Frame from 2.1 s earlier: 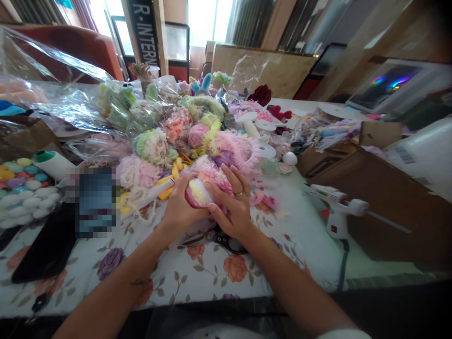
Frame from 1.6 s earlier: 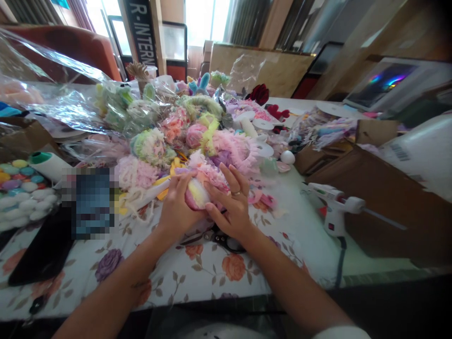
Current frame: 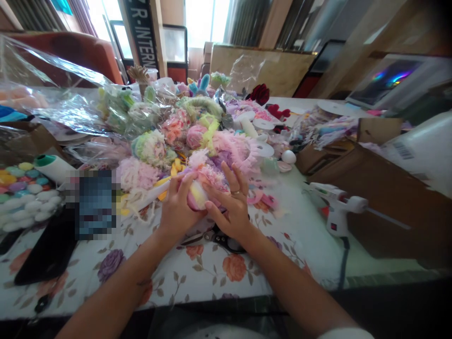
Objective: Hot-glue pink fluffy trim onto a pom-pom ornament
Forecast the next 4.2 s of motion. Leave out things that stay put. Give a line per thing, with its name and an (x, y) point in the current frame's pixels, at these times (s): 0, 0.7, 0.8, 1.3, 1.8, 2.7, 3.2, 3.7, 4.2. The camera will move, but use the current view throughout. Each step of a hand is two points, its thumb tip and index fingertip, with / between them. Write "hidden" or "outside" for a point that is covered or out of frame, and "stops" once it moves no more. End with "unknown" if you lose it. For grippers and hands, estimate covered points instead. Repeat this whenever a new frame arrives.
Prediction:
left hand: (208, 202)/(197, 176) (208, 204)/(196, 176) (209, 205)/(197, 177) (207, 201)/(191, 175) (205, 196)/(188, 173) (201, 190)/(196, 177) (200, 191)/(202, 185) (196, 187)/(202, 186) (188, 181)/(194, 179)

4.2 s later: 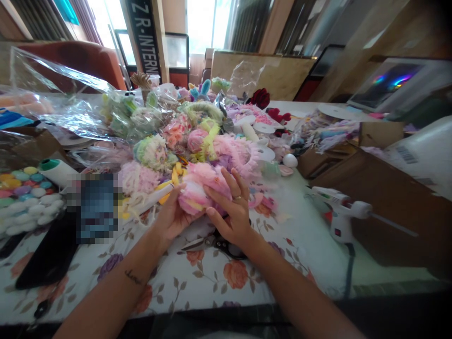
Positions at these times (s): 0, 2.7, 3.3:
left hand: (189, 185)/(196, 183) (202, 205)/(208, 190) (212, 205)/(206, 182)

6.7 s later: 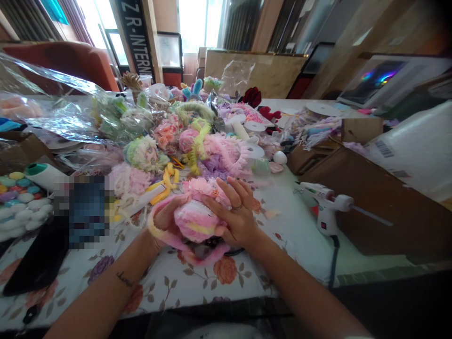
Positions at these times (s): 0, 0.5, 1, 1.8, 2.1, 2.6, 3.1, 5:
pink fluffy pom-pom ornament with yarn trim: (199, 213) (201, 214) (199, 213) (199, 218) (200, 216) (197, 201) (197, 200) (203, 212)
left hand: (185, 196)/(199, 198) (185, 196)/(204, 202) (183, 196)/(200, 200) (186, 200)/(206, 202) (186, 198)/(207, 197) (183, 192)/(197, 194) (180, 192)/(194, 194) (192, 203)/(202, 196)
right hand: (218, 235)/(201, 196) (220, 233)/(204, 196) (230, 239)/(219, 196) (226, 243)/(206, 203) (222, 237)/(209, 200) (225, 225)/(220, 190) (215, 230)/(211, 199) (220, 232)/(203, 209)

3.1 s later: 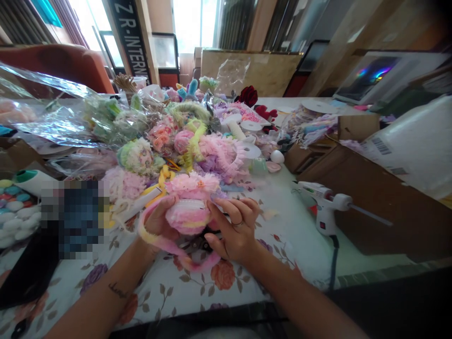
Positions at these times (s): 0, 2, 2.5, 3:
pink fluffy pom-pom ornament with yarn trim: (191, 204) (198, 216) stops
left hand: (174, 195)/(188, 198) (187, 207)/(197, 199) (188, 209)/(196, 208) unknown
right hand: (209, 236)/(206, 203) (214, 238)/(197, 214) (214, 234)/(201, 203) (208, 232)/(194, 211)

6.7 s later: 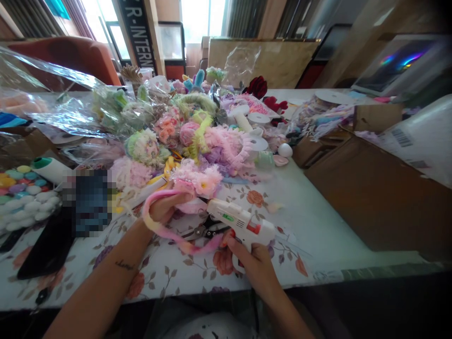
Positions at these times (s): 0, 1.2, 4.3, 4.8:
left hand: (179, 239)/(185, 195) (179, 236)/(186, 195) (189, 191)/(202, 192) unknown

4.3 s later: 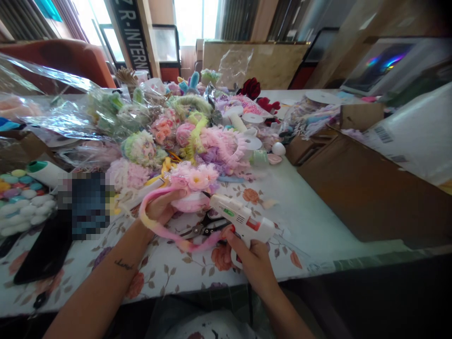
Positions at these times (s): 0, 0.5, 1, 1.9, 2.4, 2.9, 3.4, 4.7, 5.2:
white hot glue gun: (241, 218) (236, 220) (243, 219) (239, 219) (244, 217) (241, 218) (244, 217) (248, 221) (249, 223)
right hand: (226, 228)/(227, 245) (220, 231)/(222, 250) (228, 229)/(228, 251) (225, 229)/(224, 241) (227, 227)/(225, 230) (225, 228)/(224, 241) (228, 228)/(228, 247) (230, 231)/(235, 259) (233, 233)/(238, 265)

